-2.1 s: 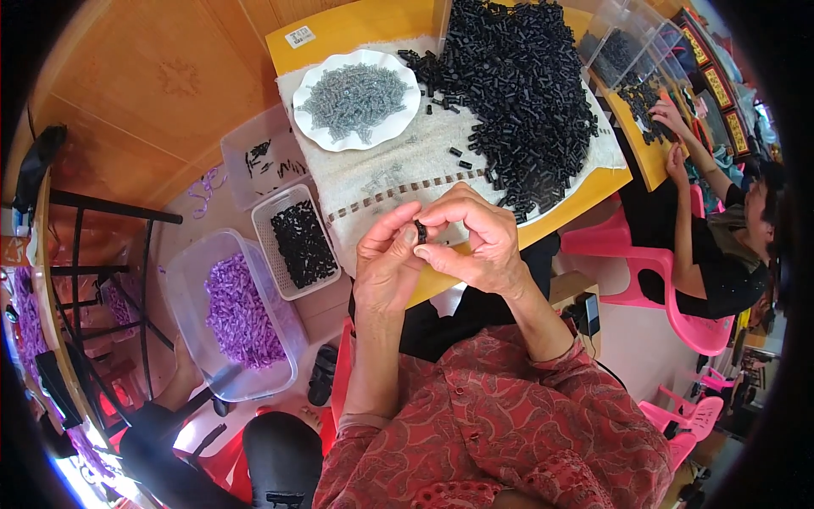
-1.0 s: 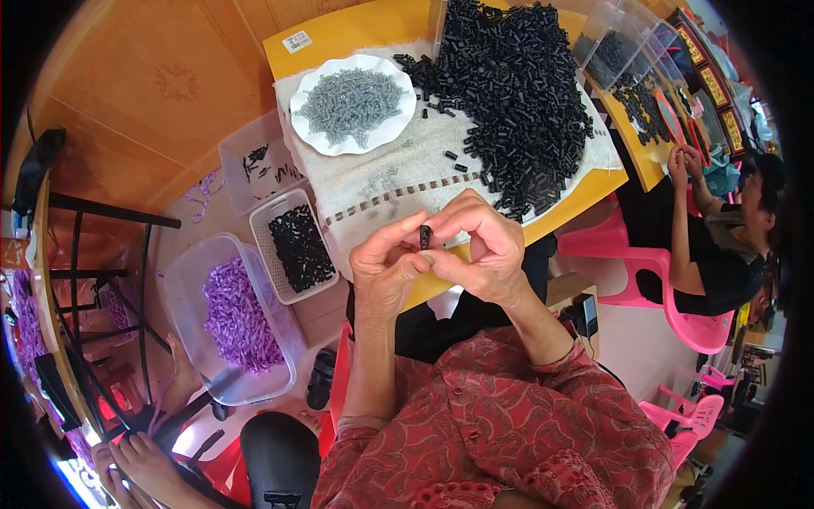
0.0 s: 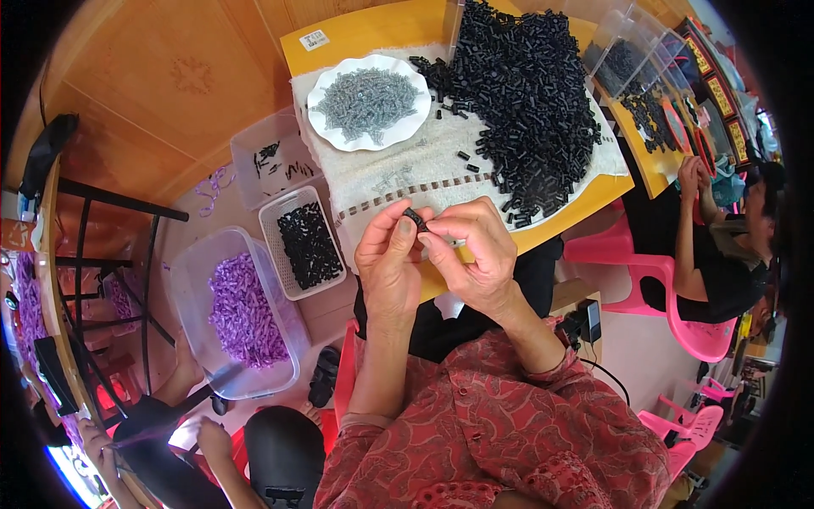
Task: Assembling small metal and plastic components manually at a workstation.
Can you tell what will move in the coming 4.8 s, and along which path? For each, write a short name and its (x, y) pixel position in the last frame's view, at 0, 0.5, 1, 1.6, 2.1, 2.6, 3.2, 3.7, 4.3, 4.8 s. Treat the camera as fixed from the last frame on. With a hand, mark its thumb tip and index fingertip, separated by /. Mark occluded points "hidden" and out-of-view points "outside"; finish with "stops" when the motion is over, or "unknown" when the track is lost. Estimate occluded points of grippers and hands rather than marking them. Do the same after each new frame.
small black plastic housing: (416, 220) (418, 217) (424, 219) (431, 226) (437, 226) (436, 231) (335, 226) hidden hidden hidden
left hand: (404, 225)/(403, 201) (405, 224)/(407, 205) (412, 224)/(413, 207) (419, 226)/(416, 198) (446, 260)/(426, 199) (446, 255)/(424, 202) (307, 217)/(297, 203) (236, 247)/(228, 238) (321, 245)/(319, 233) (326, 246)/(329, 235)
right hand: (430, 234)/(439, 227) (432, 233)/(437, 222) (435, 240)/(438, 226) (434, 244)/(434, 210) (440, 242)/(444, 215) (439, 243)/(444, 217) (444, 215)/(442, 186) (519, 169)/(518, 151) (568, 157)/(572, 143) (568, 172)/(571, 160)

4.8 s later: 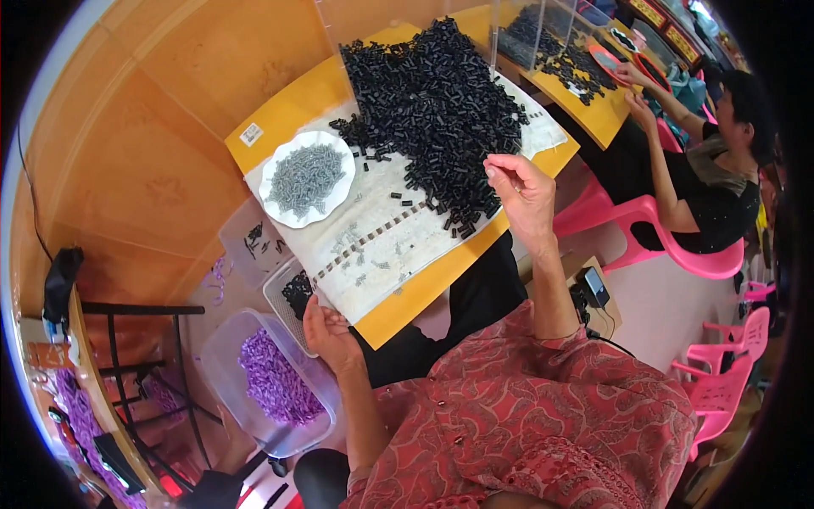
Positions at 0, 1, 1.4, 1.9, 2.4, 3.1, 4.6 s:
small black plastic housing: hidden hidden hidden hidden (446, 252) hidden (396, 243)
handful of black plastic pieces: hidden hidden hidden (428, 158) (411, 203) stops
left hand: (314, 306)/(316, 296) (317, 305)/(318, 295) (319, 307)/(319, 297) (322, 310)/(321, 301) (323, 311)/(324, 302) (317, 314)/(319, 303) (396, 252)/(390, 236)
right hand: (491, 172)/(489, 159) (479, 217)/(479, 209) (447, 217)/(443, 212) (427, 184)/(414, 167) (439, 188)/(425, 182) (455, 261)/(451, 252) (441, 256)/(441, 251)

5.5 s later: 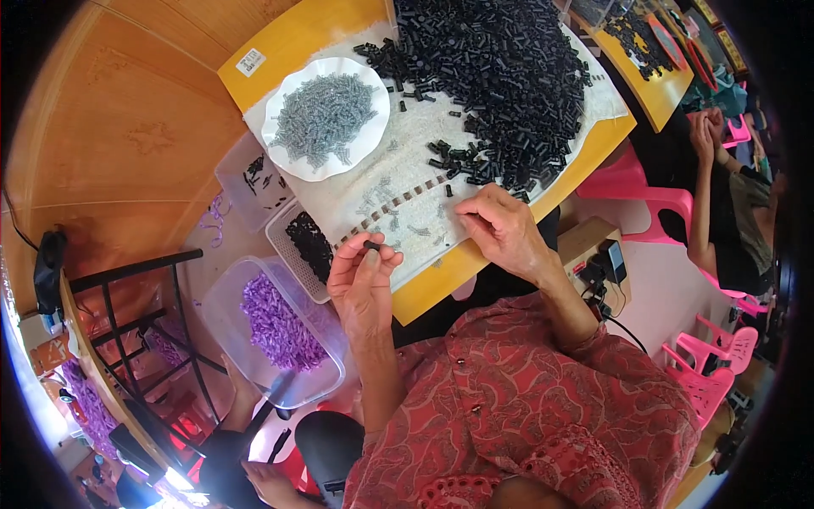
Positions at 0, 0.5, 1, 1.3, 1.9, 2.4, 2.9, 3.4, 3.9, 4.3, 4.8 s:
small black plastic housing: (371, 246) (364, 250) (364, 250) (365, 249) (376, 245) (385, 248) (385, 248) (388, 248) (385, 250) (371, 252) (383, 249)
small metal spring: hidden hidden hidden hidden (397, 201) (397, 232) (393, 248) stops
right hand: (470, 220)/(465, 212) (435, 221)/(428, 215) (407, 193)/(404, 186) (403, 198)/(403, 191) (411, 203)/(410, 195) (412, 236)/(413, 230) (409, 252)/(413, 245) stops

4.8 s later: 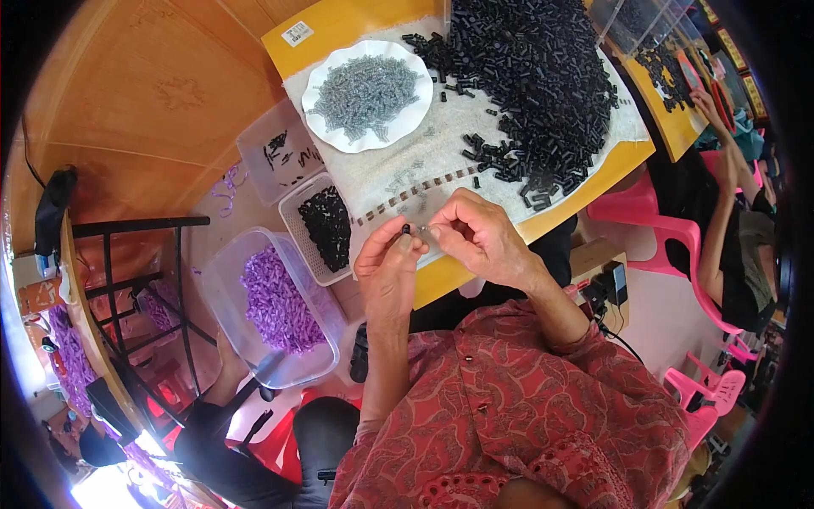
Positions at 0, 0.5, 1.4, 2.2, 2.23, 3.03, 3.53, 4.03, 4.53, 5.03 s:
small black plastic housing: (407, 229) (414, 231) (418, 238) (420, 232) (422, 232) (406, 230) (416, 233) (420, 236) (425, 240) (428, 243)
left hand: (404, 241)/(397, 216) (408, 239)/(409, 223) (407, 243)/(411, 224) (404, 238)/(406, 212) (406, 239)/(409, 213) (397, 240)/(397, 219) (407, 239)/(409, 219) (411, 241)/(414, 222) (415, 243)/(416, 225) (419, 247)/(421, 229)
right hand: (439, 234)/(443, 229) (436, 234)/(441, 229) (441, 235)/(438, 227) (438, 239)/(435, 227) (439, 238)/(436, 226) (430, 250)/(435, 237) unknown

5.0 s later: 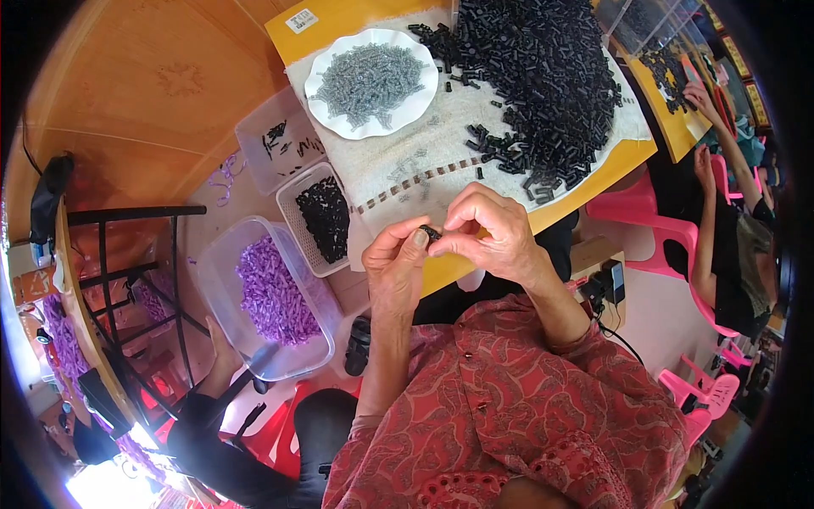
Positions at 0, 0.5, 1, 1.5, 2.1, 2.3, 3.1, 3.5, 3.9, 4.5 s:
left hand: (420, 237)/(423, 218) (421, 234)/(414, 206) (436, 261)/(421, 208) (438, 254)/(425, 210) (421, 235)/(417, 203) (422, 234)/(418, 203) (424, 235)/(424, 200) (446, 259)/(426, 207) (435, 233)/(430, 203) (408, 232)/(415, 215)
right hand: (435, 246)/(458, 228) (433, 255)/(428, 215) (437, 244)/(438, 214) (436, 243)/(445, 216) (432, 252)/(434, 215) (433, 250)/(434, 214) (439, 246)/(434, 211) (441, 244)/(441, 214) (445, 236)/(444, 221) (436, 242)/(436, 218)

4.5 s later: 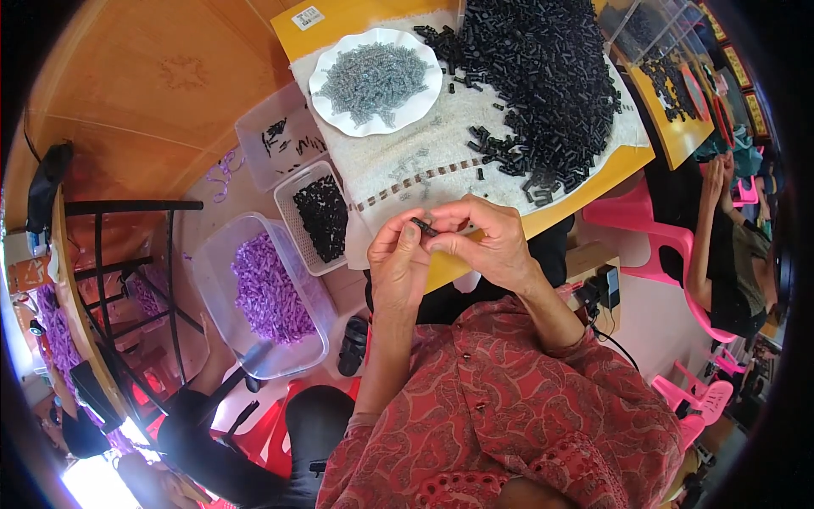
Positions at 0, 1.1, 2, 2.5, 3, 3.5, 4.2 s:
small black plastic housing: (424, 227) (432, 227) (432, 231) (438, 230) (441, 234) (424, 229) hidden
left hand: (409, 230)/(416, 213) (420, 231)/(418, 213) (422, 230)/(420, 206) (434, 241)/(430, 201) (446, 260)/(433, 208) (430, 242)/(418, 201) (319, 228)/(308, 224)
right hand: (436, 240)/(437, 216) (441, 236)/(443, 223) (439, 244)/(443, 213) (441, 249)/(440, 218) (442, 248)/(446, 226) (434, 246)/(430, 215) (522, 179)/(525, 163)

